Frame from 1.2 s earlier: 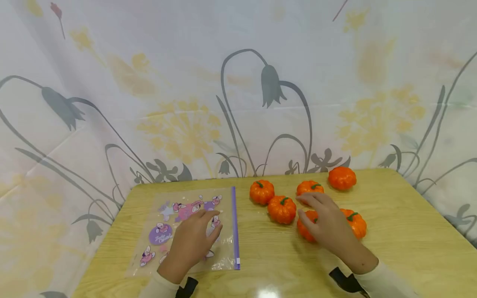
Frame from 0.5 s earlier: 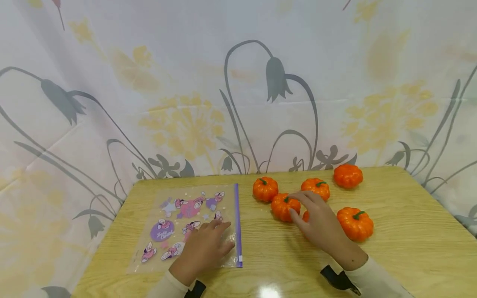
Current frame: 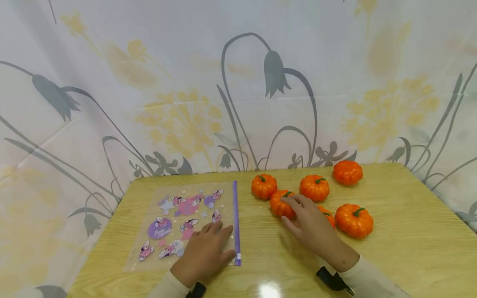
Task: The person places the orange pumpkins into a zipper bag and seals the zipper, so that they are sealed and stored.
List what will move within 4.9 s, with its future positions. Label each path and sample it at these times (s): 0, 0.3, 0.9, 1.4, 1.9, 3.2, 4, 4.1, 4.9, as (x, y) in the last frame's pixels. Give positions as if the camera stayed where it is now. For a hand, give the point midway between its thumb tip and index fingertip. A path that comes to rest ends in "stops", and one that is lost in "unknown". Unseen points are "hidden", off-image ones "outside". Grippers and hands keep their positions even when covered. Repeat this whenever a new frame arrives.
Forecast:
clear cartoon-print zipper bag: (189, 224) (191, 225) (193, 229) (194, 234) (195, 236) (195, 236) (196, 233) stops
small orange pumpkin: (283, 204) (283, 204) (283, 204) (283, 204) (282, 206) (277, 218) (276, 219) (276, 219) (273, 222)
left hand: (237, 239) (240, 241) (242, 247) (244, 248) stops
right hand: (283, 208) (283, 209) (284, 209) (285, 212) (284, 213) (279, 225) (279, 227) (278, 227) (275, 230)

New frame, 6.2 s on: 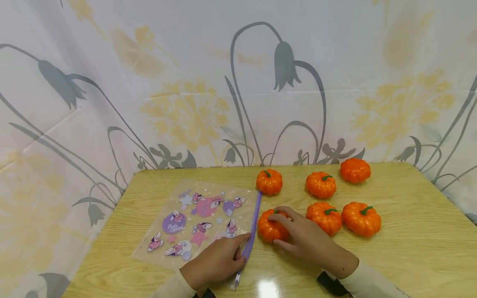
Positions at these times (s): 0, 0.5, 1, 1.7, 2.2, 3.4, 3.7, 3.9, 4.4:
small orange pumpkin: (273, 225) (271, 226) (269, 226) (266, 228) (265, 231) (257, 224) (256, 223) (254, 223) (249, 218)
left hand: (252, 246) (251, 246) (250, 241) (250, 233) (254, 239) (259, 247) (259, 246) (260, 247) (263, 252)
right hand: (272, 230) (271, 229) (270, 229) (267, 229) (268, 228) (262, 225) (261, 225) (259, 224) (256, 216)

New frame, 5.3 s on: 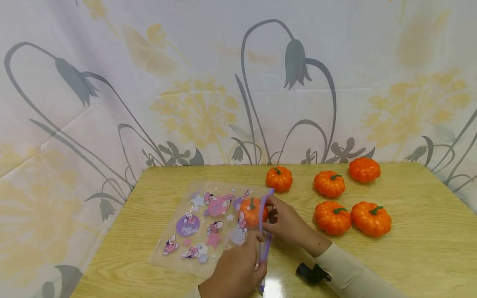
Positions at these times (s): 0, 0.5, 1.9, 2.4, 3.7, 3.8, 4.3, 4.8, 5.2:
right hand: (261, 213) (262, 212) (265, 210) (278, 186) (277, 174) (276, 175) (277, 179) (279, 180) (282, 181)

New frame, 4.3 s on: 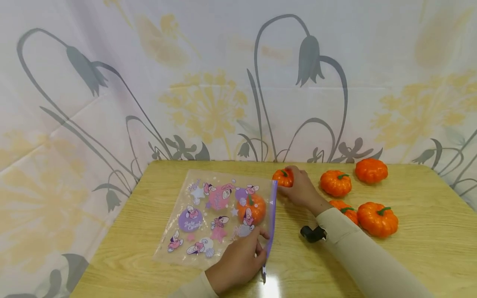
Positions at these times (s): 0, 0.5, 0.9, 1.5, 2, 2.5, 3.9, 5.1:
small orange pumpkin: (284, 179) (286, 181) (288, 182) (292, 185) (291, 191) (289, 196) (280, 207) (275, 211)
right hand: (284, 176) (286, 177) (289, 179) (292, 182) (290, 188) (288, 193) (280, 205) (276, 209)

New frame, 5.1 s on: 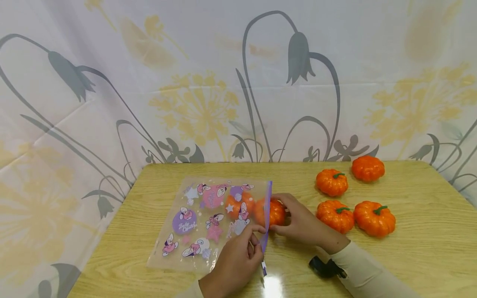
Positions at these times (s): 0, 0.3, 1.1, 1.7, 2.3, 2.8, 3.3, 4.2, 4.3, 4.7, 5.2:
right hand: (270, 211) (271, 209) (273, 206) (274, 208) (279, 206) (287, 209) (294, 216) (313, 214) (315, 212) (319, 215) (322, 215)

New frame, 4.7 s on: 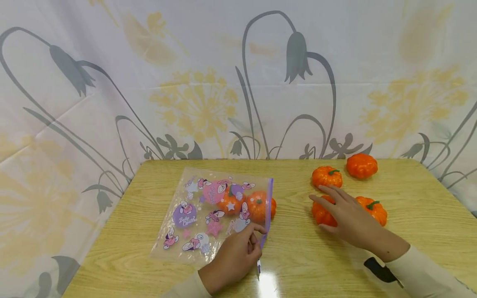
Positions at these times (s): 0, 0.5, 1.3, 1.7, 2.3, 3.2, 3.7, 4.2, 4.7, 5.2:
small orange pumpkin: (329, 211) (329, 211) (322, 213) (312, 212) (299, 212) (287, 214) (283, 214) (276, 214) (271, 213) (265, 211)
right hand: (315, 210) (317, 210) (313, 212) (309, 212) (300, 212) (288, 214) (283, 215) (276, 213) (272, 211) (270, 209)

